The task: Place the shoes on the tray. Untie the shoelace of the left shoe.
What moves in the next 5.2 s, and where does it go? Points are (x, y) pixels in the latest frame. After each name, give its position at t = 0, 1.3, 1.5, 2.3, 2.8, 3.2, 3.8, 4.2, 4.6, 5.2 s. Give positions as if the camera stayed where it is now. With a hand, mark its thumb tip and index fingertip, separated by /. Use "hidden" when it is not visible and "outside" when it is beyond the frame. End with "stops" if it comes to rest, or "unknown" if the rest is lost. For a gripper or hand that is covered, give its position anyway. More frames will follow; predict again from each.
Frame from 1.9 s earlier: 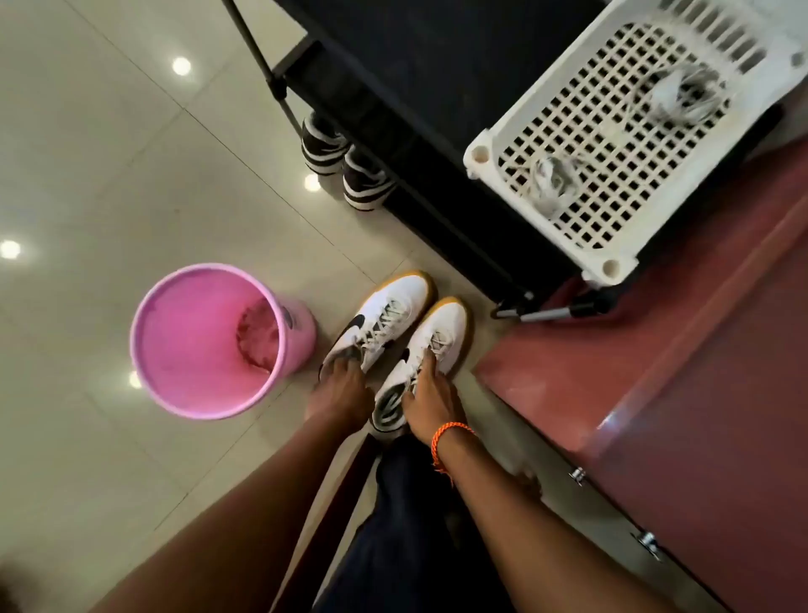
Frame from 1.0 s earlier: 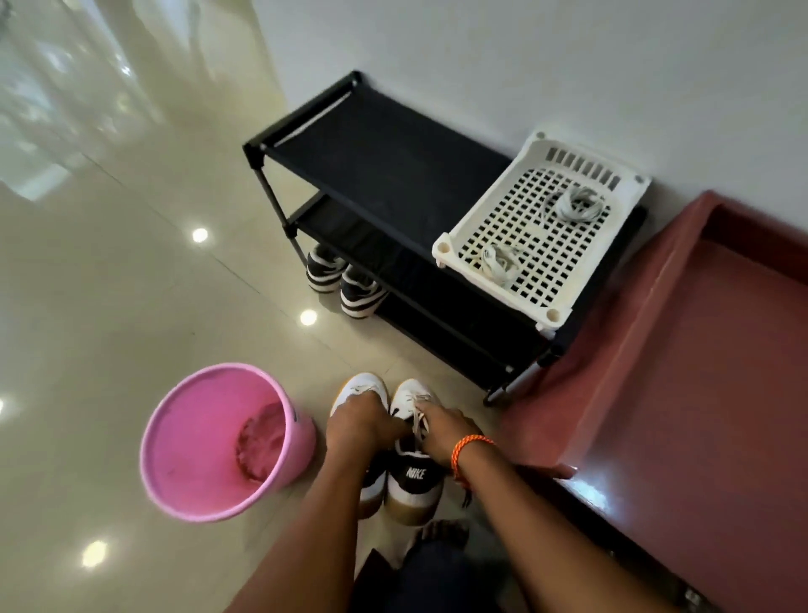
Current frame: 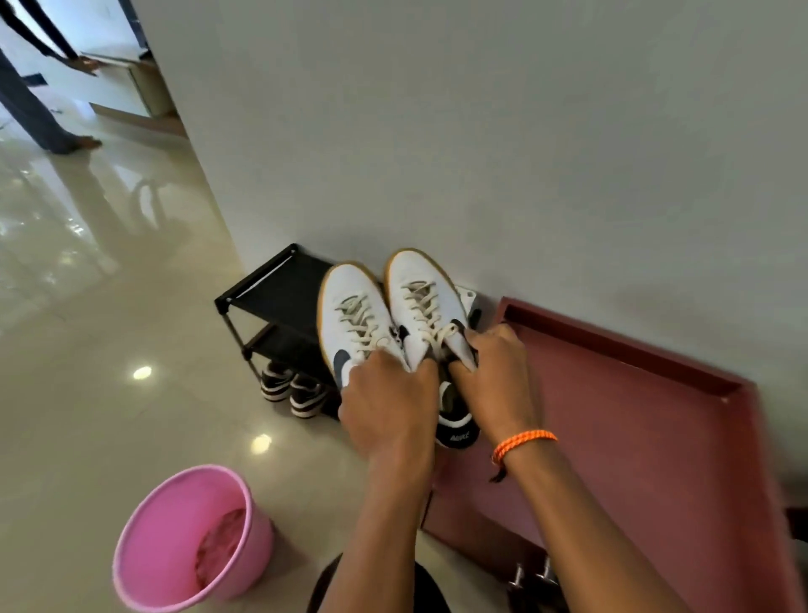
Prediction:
white sneaker with black swoosh: (359, 339) (610, 393) (607, 419) (620, 433) (630, 446) (661, 463) (672, 468) stops
white sneaker with black swoosh: (432, 336) (574, 453) (566, 471) (560, 428) (554, 433) (550, 433) stops
off-white shoelace: (425, 310) (595, 434) (586, 453) (578, 400) (571, 406) (569, 409) (567, 399) (584, 392) (580, 396) (581, 410)
off-white shoelace: (361, 324) (615, 391) (622, 407) (633, 417) (647, 426) (677, 440) (698, 434) stops
left hand: (422, 355)/(405, 375) (527, 414)/(560, 396) (527, 384)/(555, 362) (580, 417)/(562, 366) (576, 440)/(559, 387) (573, 439)/(555, 387) (547, 379)/(544, 392) (511, 319)/(525, 331) (503, 337)/(514, 336) (548, 388)/(548, 368)
right hand: (452, 358)/(457, 346) (610, 428)/(611, 410) (610, 431)/(622, 391) (606, 430)/(649, 450) (609, 449)/(667, 432) (633, 461)/(704, 451) (566, 395)/(564, 392) (628, 356)/(622, 358) (672, 361)/(673, 366) (617, 410)/(610, 422)

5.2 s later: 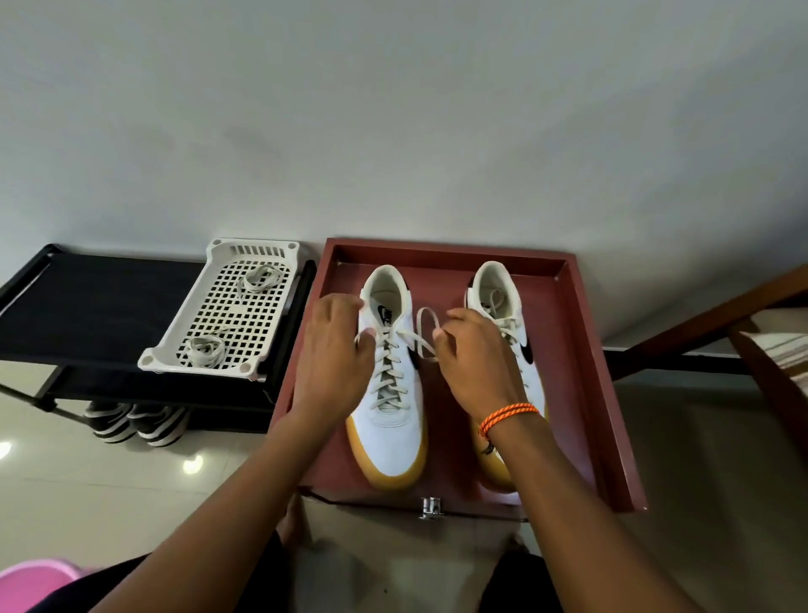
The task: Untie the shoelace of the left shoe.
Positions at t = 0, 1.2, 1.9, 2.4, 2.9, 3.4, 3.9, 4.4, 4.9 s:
off-white shoelace: (390, 348) (396, 345) (396, 345) (376, 339) (376, 337) (376, 341) (375, 330) (376, 341) (374, 339)
off-white shoelace: (508, 326) (506, 339) (530, 358) stops
left hand: (367, 331)/(363, 308) (450, 245)/(464, 251) (380, 335)/(378, 301) (390, 356)/(381, 313) (389, 357)/(376, 318) stops
right hand: (443, 329)/(443, 342) (639, 255)/(632, 275) (474, 302)/(465, 306) (385, 328)/(378, 322) (390, 344)/(390, 329) (388, 325)/(379, 332) (394, 310)/(384, 322) (385, 327)/(382, 338) (389, 329)/(380, 326)

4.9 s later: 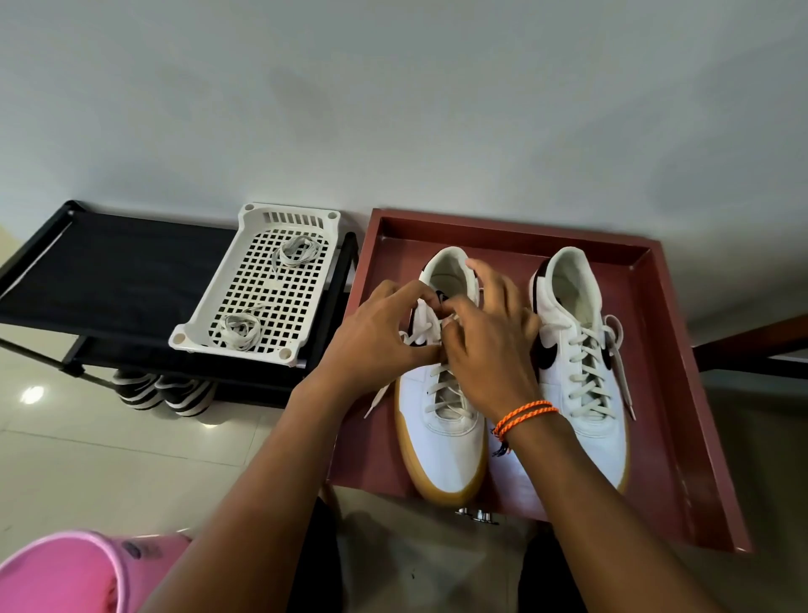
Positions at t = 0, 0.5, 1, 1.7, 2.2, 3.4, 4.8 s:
off-white shoelace: (446, 339) (457, 324) (451, 331) (455, 330) (444, 336) (440, 318) (453, 336)
left hand: (450, 349)/(440, 305) (452, 354)/(437, 307) (454, 354)/(438, 305) (452, 353)/(436, 304) (448, 352)/(437, 306) (396, 253)/(401, 258) (437, 317)/(444, 335)
right hand: (452, 322)/(441, 318) (501, 293)/(494, 293) (469, 300)/(463, 312) (492, 290)/(484, 300) (452, 316)/(450, 323) (445, 327)/(442, 313) (447, 359)/(464, 317)

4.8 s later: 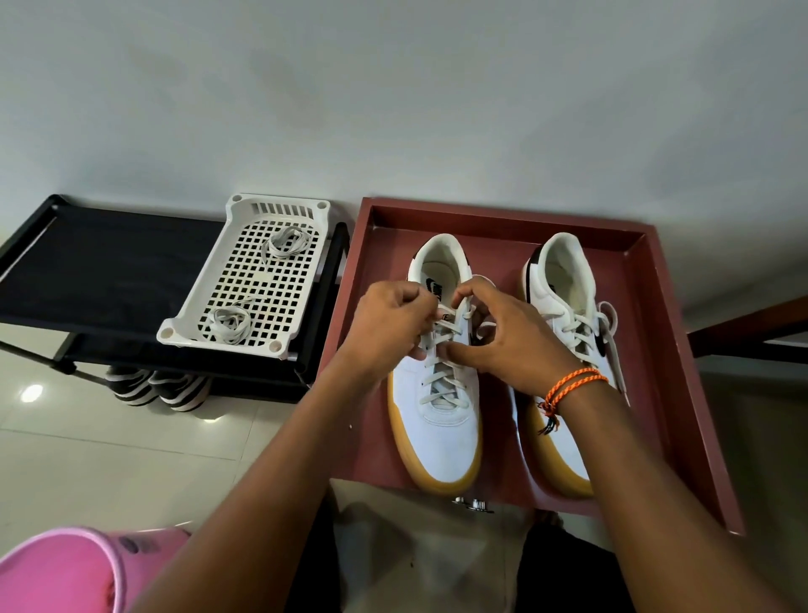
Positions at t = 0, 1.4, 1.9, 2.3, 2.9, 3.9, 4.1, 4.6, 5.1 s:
off-white shoelace: (442, 324) (447, 327) (443, 326) (431, 319) (426, 320) (440, 328) (435, 323) (430, 326) (464, 327)
left hand: (428, 306)/(435, 324) (443, 305)/(447, 306) (435, 300)/(443, 300) (380, 275)/(395, 269) (384, 270)/(391, 270) (442, 306)/(445, 319) (415, 275)/(426, 298) (372, 274)/(388, 278) (384, 275)/(398, 273)
right hand: (438, 349)/(455, 305) (437, 342)/(452, 299) (436, 344)/(452, 302) (437, 346)/(457, 305) (433, 348)/(449, 307) (435, 348)/(452, 307) (435, 349)/(452, 307) (438, 348)/(443, 323) (579, 229)/(573, 227)

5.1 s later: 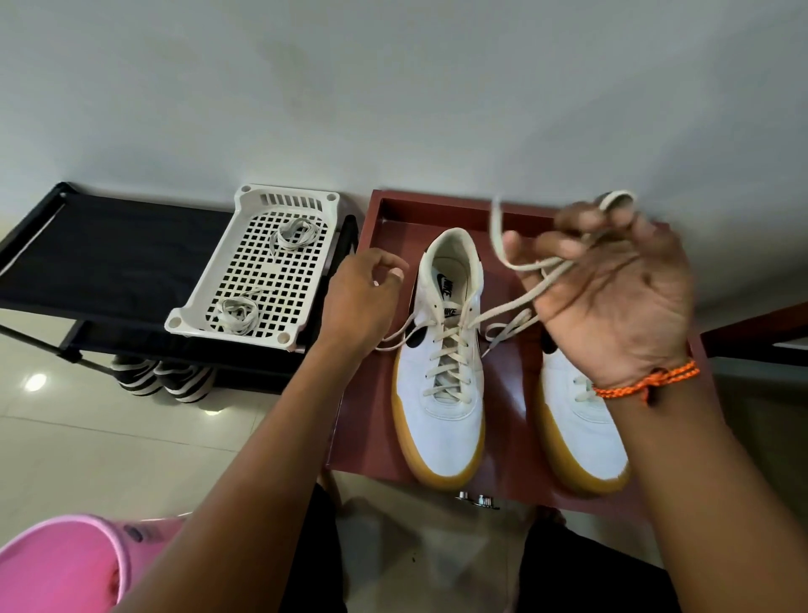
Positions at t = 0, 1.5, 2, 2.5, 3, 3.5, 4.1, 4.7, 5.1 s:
off-white shoelace: (480, 320) (437, 345) (425, 335) (426, 334) (434, 338) (428, 338) (434, 337) stops
left hand: (395, 268)/(409, 265) (420, 306)/(397, 323) (417, 308)/(399, 331) (411, 310)/(404, 334) (410, 310)/(411, 331) stops
right hand: (602, 220)/(596, 218) (453, 332)/(454, 363) (431, 332)/(431, 340) (439, 320)/(434, 325) (460, 312)/(465, 329) (443, 317)/(443, 330) (461, 311)/(458, 325) (461, 310)/(447, 314) (468, 306)/(461, 319)

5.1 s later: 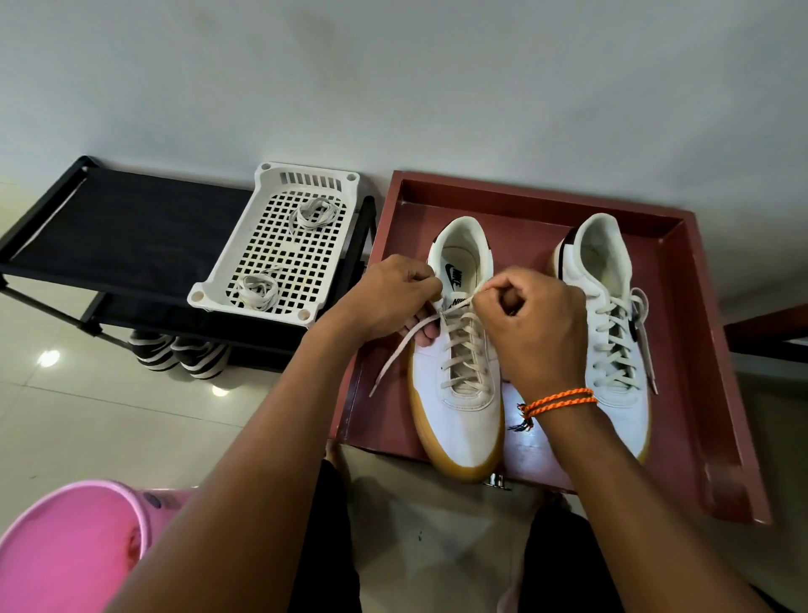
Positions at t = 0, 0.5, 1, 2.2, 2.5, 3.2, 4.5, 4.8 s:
off-white shoelace: (460, 313) (463, 310) (460, 309) (470, 307) (459, 303) (419, 297) (473, 316) (471, 311)
left hand: (430, 292)/(434, 311) (429, 289)/(424, 310) (425, 288)/(426, 310) (475, 260)/(473, 271) (392, 224)/(398, 238) (410, 269)/(414, 250) (456, 289)/(471, 291) (461, 264)/(463, 272)
right hand: (491, 286)/(484, 299) (499, 282)/(490, 293) (497, 280)/(493, 289) (482, 290)/(473, 291) (477, 308)/(472, 319) (441, 346)/(417, 322) (460, 340)/(485, 288) (463, 341)/(481, 286)

